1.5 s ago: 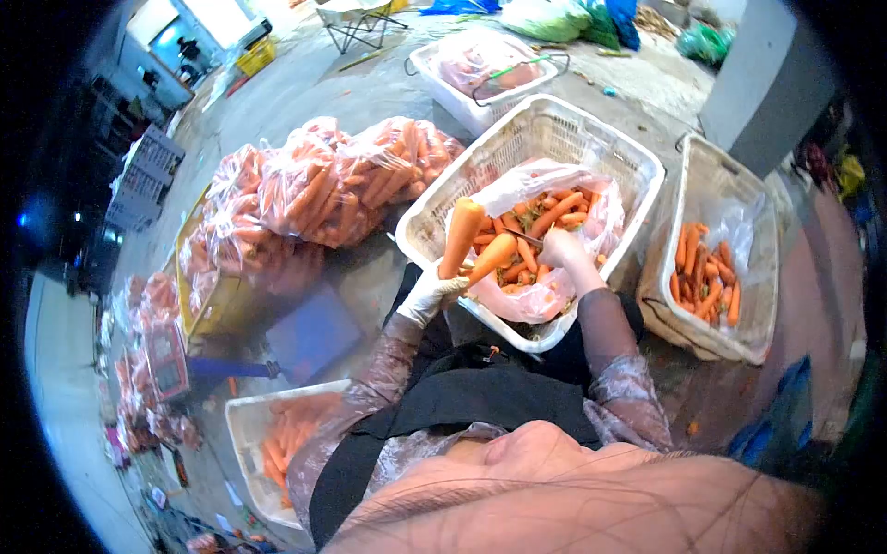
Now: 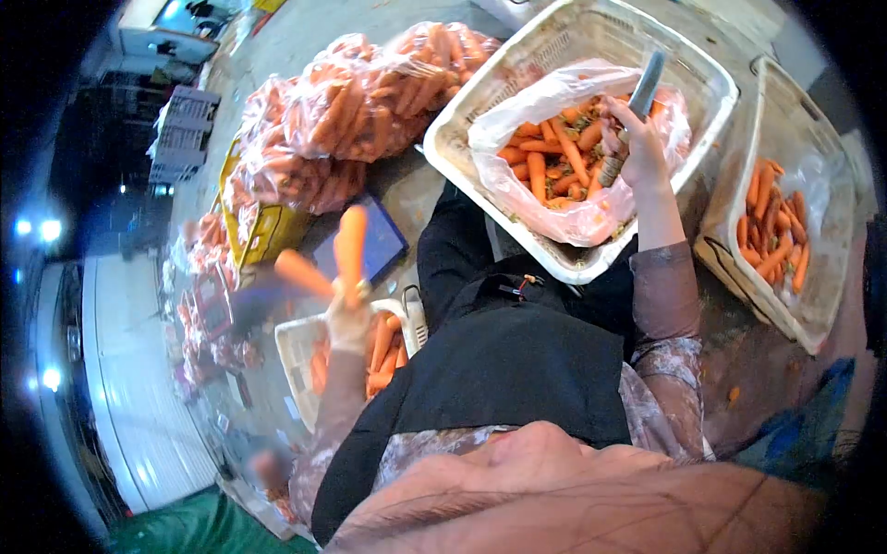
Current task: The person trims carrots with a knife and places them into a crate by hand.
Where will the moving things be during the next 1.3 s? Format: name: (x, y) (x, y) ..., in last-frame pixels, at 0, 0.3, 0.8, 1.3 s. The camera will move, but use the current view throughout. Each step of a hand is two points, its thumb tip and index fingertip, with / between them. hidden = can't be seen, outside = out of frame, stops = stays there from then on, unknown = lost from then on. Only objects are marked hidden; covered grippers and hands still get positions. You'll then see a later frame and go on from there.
pair of orange carrots: (333, 263) (330, 361) hidden hidden
knife with wooden handle: (632, 119) (645, 115) (719, 136) (732, 147)
left hand: (337, 287)/(345, 281) (351, 361)/(347, 358) (556, 160)/(556, 150) (554, 145)/(543, 118)
right hand: (611, 100)/(608, 111) (622, 97)/(620, 108) (712, 112)/(706, 127) (736, 135)/(728, 153)

